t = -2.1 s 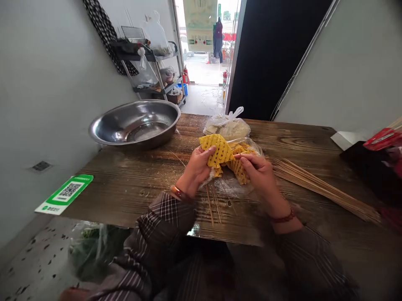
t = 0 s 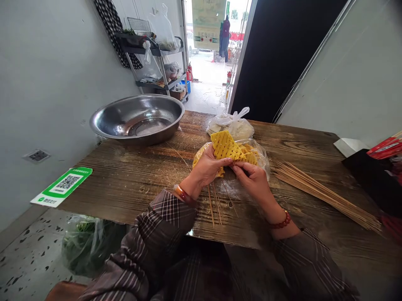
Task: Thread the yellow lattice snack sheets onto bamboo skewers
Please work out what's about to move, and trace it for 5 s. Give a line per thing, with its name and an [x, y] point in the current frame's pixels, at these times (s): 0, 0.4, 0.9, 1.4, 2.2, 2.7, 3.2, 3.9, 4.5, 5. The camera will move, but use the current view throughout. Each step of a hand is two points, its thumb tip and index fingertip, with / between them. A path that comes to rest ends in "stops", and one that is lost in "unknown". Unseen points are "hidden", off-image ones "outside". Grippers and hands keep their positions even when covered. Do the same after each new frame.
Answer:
right hand: [233, 167]/[228, 167] [233, 167]/[231, 171] [233, 167]/[232, 172] [235, 168]/[231, 171] [235, 166]/[236, 173] [234, 168]/[229, 166] [234, 167]/[230, 167] [234, 166]/[231, 172] [235, 164]/[237, 175] [234, 167]/[230, 169]

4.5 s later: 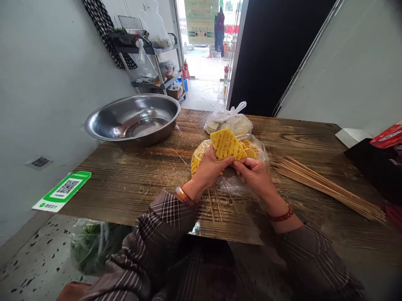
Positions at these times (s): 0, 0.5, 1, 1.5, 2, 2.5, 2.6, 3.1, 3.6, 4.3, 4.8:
yellow lattice snack sheet: [227, 145] [224, 145] [225, 145] [225, 148] [218, 145] [222, 146] stops
left hand: [236, 159]/[227, 145] [235, 157]/[224, 142] [234, 156]/[224, 143] [230, 150]/[226, 143] [225, 148]/[221, 141] [231, 150]/[224, 143] [232, 151]/[225, 144] [223, 146]/[219, 141] [226, 147]/[224, 142] [220, 144]/[219, 141] [225, 147]/[221, 141]
right hand: [232, 162]/[236, 172] [232, 164]/[228, 167] [233, 163]/[230, 169] [231, 163]/[232, 171] [230, 165]/[227, 163] [231, 163]/[228, 166] stops

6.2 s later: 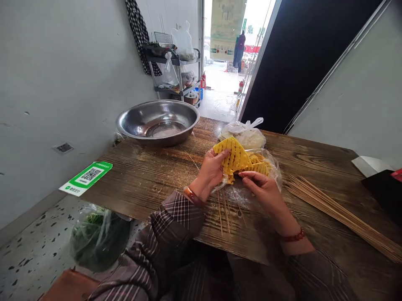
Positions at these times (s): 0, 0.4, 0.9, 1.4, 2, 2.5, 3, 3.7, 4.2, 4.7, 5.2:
yellow lattice snack sheet: [233, 156] [234, 156] [237, 157] [236, 159] [238, 160] [239, 160] [235, 158] [236, 159] [239, 160] [256, 153] [252, 157]
bamboo skewer: [242, 176] [244, 176] hidden hidden hidden hidden [242, 178] [243, 177] [250, 181] [258, 186] [267, 191]
left hand: [234, 150]/[231, 147] [235, 151]/[233, 146] [238, 154]/[236, 149] [235, 150]/[232, 144] [233, 149]/[231, 146] [236, 151]/[234, 147] [230, 147]/[227, 144] [233, 148]/[230, 146] [237, 151]/[234, 149] [223, 140]/[220, 134] [233, 175]/[231, 153]
right hand: [242, 180]/[239, 175] [243, 178]/[240, 174] [243, 177]/[240, 175] [242, 177]/[241, 179] [244, 176]/[241, 179] [242, 175]/[242, 180] [242, 179]/[238, 177] [242, 177]/[240, 178] [241, 174]/[244, 185] [257, 167]/[256, 171] [256, 168]/[253, 168]

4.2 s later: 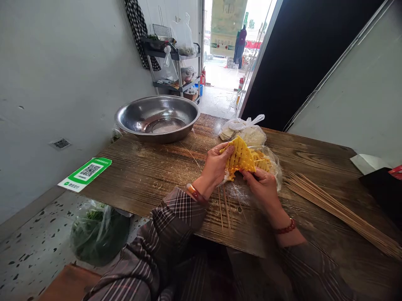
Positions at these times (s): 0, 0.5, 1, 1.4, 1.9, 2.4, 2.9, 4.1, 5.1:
yellow lattice snack sheet: [239, 156] [256, 149] [252, 154] [252, 158] [237, 171] [227, 161] [225, 159] [217, 156] [217, 156]
yellow lattice snack sheet: hidden hidden hidden hidden hidden hidden [246, 163] [247, 162] [264, 159]
bamboo skewer: [251, 178] [259, 182] [267, 188] [269, 196] [261, 208] [238, 189] [223, 189] hidden hidden
clear plastic bag of yellow snack sheets: [258, 165] [258, 165] [258, 165] [244, 172] [238, 168] [231, 166] [232, 167] [242, 169] [242, 169]
left hand: [239, 147]/[235, 145] [224, 136]/[221, 130] [234, 171]/[232, 150] [223, 167]/[231, 163] [212, 151]/[211, 148] [206, 144]/[205, 140] [210, 142]/[211, 139] [238, 181]/[240, 176] [262, 165]/[263, 162]
right hand: [242, 171]/[244, 181] [258, 163]/[256, 168] [257, 165]/[254, 164] [257, 170]/[253, 171] [246, 182]/[242, 184] [231, 174]/[231, 172] [217, 170]/[222, 166] [257, 171]/[256, 169] [278, 162]/[279, 157]

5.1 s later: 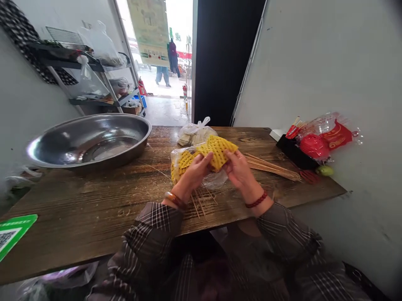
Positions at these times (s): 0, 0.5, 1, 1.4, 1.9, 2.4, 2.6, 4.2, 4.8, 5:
yellow lattice snack sheet: [215, 151] [198, 152] [200, 155] [199, 156] [196, 154] [188, 151] [190, 152] [194, 150] stops
bamboo skewer: hidden hidden hidden [243, 162] [232, 174] [203, 165] [203, 165] [207, 165] stops
left hand: [215, 155]/[216, 153] [198, 151]/[199, 145] [199, 153]/[198, 149] [198, 154]/[198, 151] [195, 152]/[193, 148] [193, 152]/[189, 147] [195, 153]/[190, 148] [203, 160]/[193, 152] [207, 159]/[199, 152] [206, 158]/[198, 152]
right hand: [224, 150]/[225, 147] [243, 156]/[240, 156] [248, 166]/[248, 168] [246, 164]/[246, 165] [221, 153]/[220, 152] [206, 169]/[200, 166] [206, 170]/[200, 166] [209, 167]/[206, 168] stops

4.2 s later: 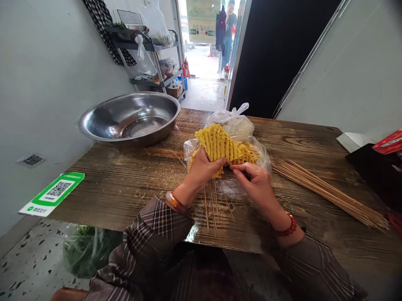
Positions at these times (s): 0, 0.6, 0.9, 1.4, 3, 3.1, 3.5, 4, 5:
left hand: [228, 160]/[217, 146] [233, 162]/[224, 148] [231, 161]/[224, 148] [233, 162]/[227, 149] [231, 161]/[220, 147] unknown

